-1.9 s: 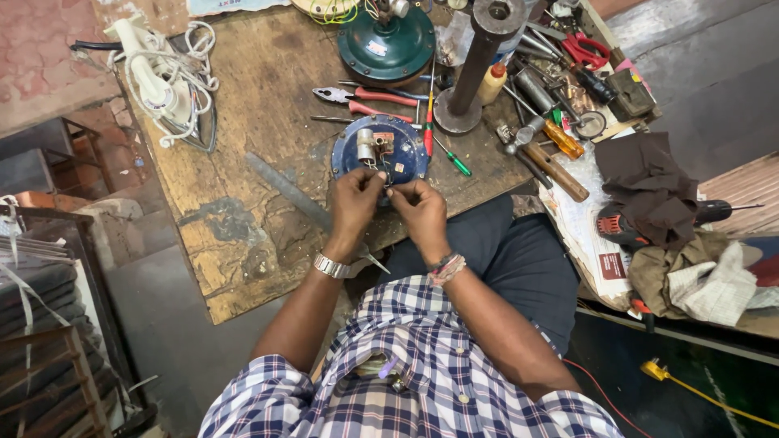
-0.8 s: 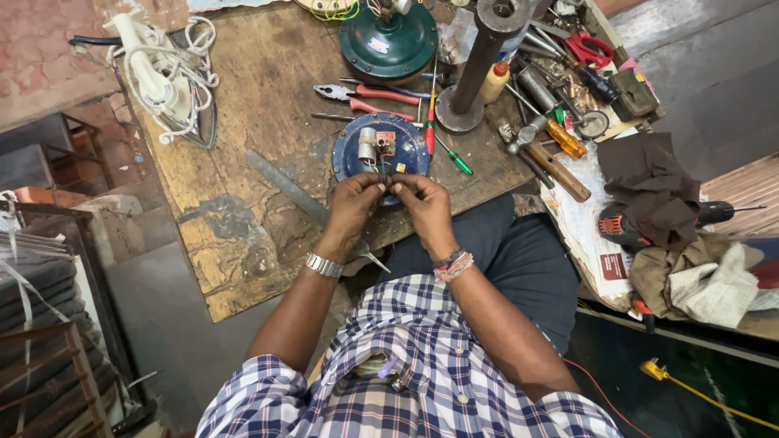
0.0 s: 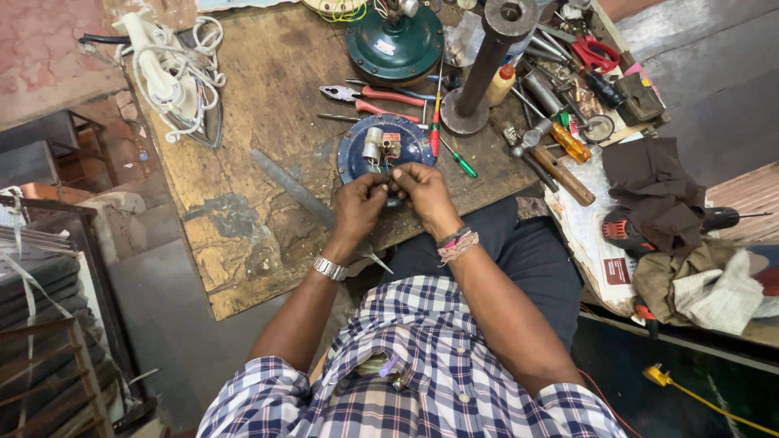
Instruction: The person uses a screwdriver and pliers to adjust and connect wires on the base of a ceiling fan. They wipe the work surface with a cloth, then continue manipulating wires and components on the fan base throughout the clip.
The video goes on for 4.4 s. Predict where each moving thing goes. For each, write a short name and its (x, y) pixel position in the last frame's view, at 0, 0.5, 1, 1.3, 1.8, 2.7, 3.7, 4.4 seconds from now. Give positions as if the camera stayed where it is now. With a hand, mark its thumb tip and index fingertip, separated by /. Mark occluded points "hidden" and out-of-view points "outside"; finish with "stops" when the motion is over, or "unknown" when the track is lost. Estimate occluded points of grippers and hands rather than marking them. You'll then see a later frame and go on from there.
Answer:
right hand: (396, 172)/(391, 175) (396, 171)/(391, 175) (396, 177)/(389, 173) (394, 182)/(389, 178) (393, 181)/(389, 176) (392, 178)/(389, 174) (392, 174)/(388, 174) (470, 170)/(477, 148)

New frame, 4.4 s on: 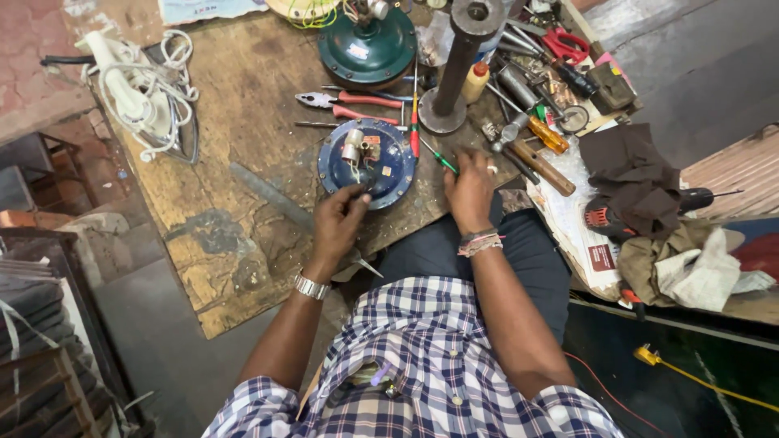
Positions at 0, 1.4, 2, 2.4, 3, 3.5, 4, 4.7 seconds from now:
red-handled combination pliers: (343, 105) (343, 105) (343, 105) (344, 116) (307, 148) (264, 157) (398, 242) (445, 215)
left hand: (365, 199)/(364, 190) (369, 189)/(360, 201) (315, 148)/(310, 139) (315, 132)/(311, 123) (286, 164)/(267, 151) (266, 166)/(247, 153) (395, 225)/(382, 209) (370, 184)/(375, 186)
right hand: (449, 170)/(454, 149) (417, 200)/(417, 194) (375, 259)/(376, 249) (418, 248)/(416, 239) (412, 247)/(411, 238) (412, 244)/(412, 233) (397, 269)/(407, 222) (445, 251)/(443, 245)

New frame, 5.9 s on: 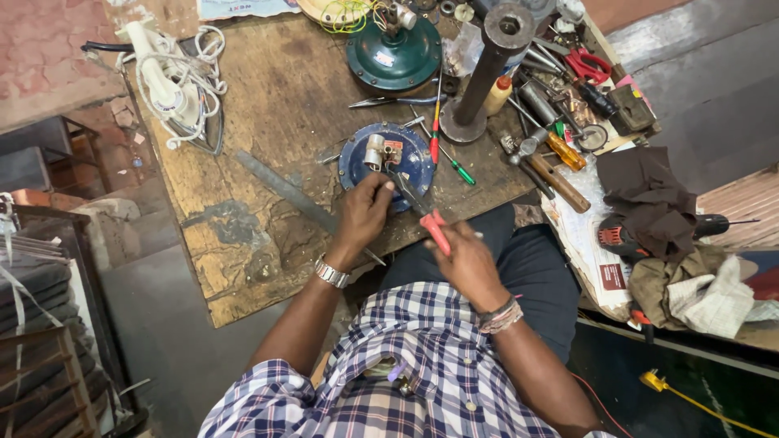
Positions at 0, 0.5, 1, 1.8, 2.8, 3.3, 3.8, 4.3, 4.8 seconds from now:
red-handled combination pliers: (424, 213) (406, 228) (420, 220) (426, 212) (420, 227) (428, 233) (423, 223) stops
left hand: (388, 188)/(387, 189) (373, 182)/(377, 182) (389, 188)/(388, 193) (387, 190)/(381, 193) (385, 196)/(376, 202) (395, 191)/(391, 192) (395, 189)/(392, 191) (393, 188)/(389, 192) (382, 183)/(378, 177)
right hand: (431, 247)/(432, 227) (430, 236)/(416, 259) (417, 255)/(418, 244) (438, 246)/(435, 220) (418, 258)/(423, 244) (428, 265)/(422, 252) (419, 258)/(420, 246) (420, 250)/(426, 231) (425, 263)/(425, 248)

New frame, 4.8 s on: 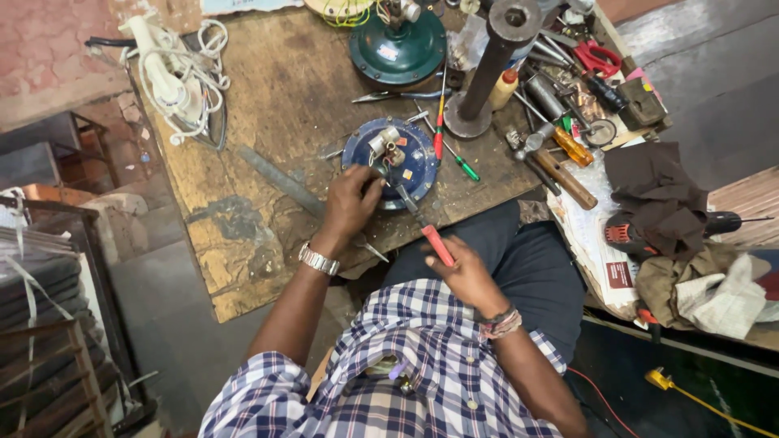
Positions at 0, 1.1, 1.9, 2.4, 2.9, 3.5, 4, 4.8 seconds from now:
red-handled combination pliers: (424, 225) (418, 229) (464, 186) stops
left hand: (383, 179)/(380, 173) (389, 203)/(385, 200) (407, 192)/(400, 165) (395, 177)/(393, 173) (388, 180)/(389, 186) (385, 187)/(384, 183) (382, 182)/(379, 180) (376, 183)/(379, 184)
right hand: (427, 260)/(427, 245) (419, 267)/(414, 253) (467, 223)/(470, 191) (407, 203)/(410, 191) (393, 196)/(399, 197) (396, 196)/(399, 189) (397, 198)/(396, 189) (397, 181)/(391, 185)

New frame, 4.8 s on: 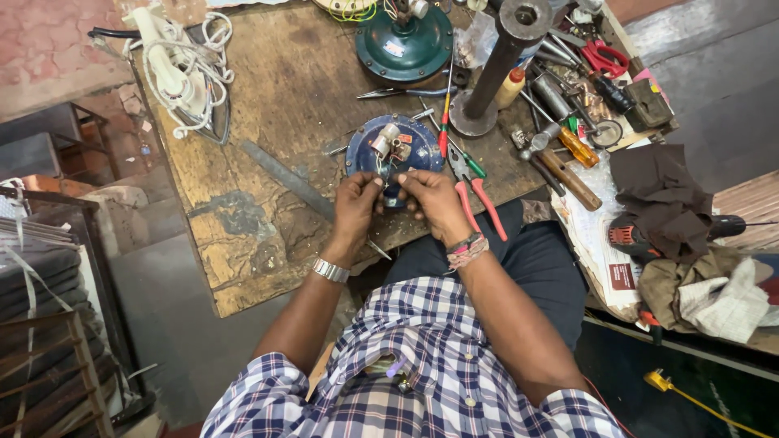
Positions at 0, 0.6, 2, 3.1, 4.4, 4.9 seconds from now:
left hand: (379, 180)/(383, 181) (383, 182)/(385, 184) (394, 175)/(391, 170) (402, 187)/(404, 195) (399, 200)/(397, 206) (396, 193)/(396, 190)
right hand: (401, 178)/(395, 182) (453, 189)/(453, 183) (404, 188)/(405, 188) (409, 179)/(407, 177) (462, 142)/(462, 143) (402, 184)/(401, 172)

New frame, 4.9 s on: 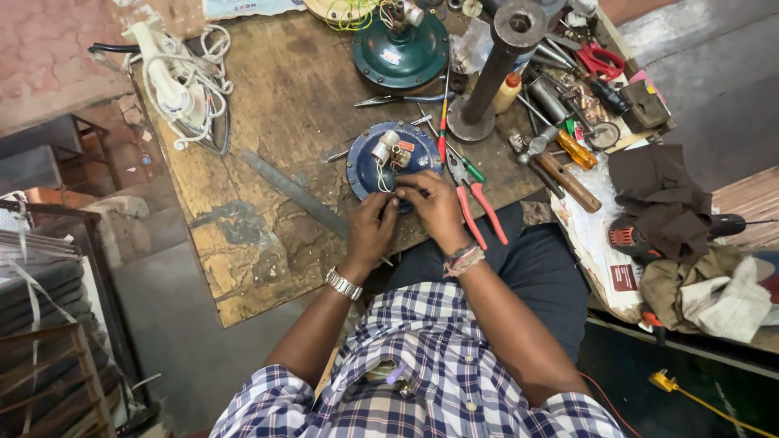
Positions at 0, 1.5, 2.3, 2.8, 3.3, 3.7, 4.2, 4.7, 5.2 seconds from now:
left hand: (395, 200)/(395, 196) (413, 221)/(415, 217) (350, 240)/(350, 231) (353, 211)/(345, 208) (382, 185)/(376, 180) (383, 181)/(386, 192) (389, 189)/(392, 192) (387, 199)/(383, 195) (387, 189)/(389, 186)
right hand: (401, 191)/(399, 179) (421, 220)/(419, 221) (402, 242)/(399, 232) (407, 234)/(408, 229) (408, 235)/(406, 223) (403, 189)/(396, 181) (403, 186)/(395, 183) (401, 179)/(399, 188) (400, 178)/(402, 183)

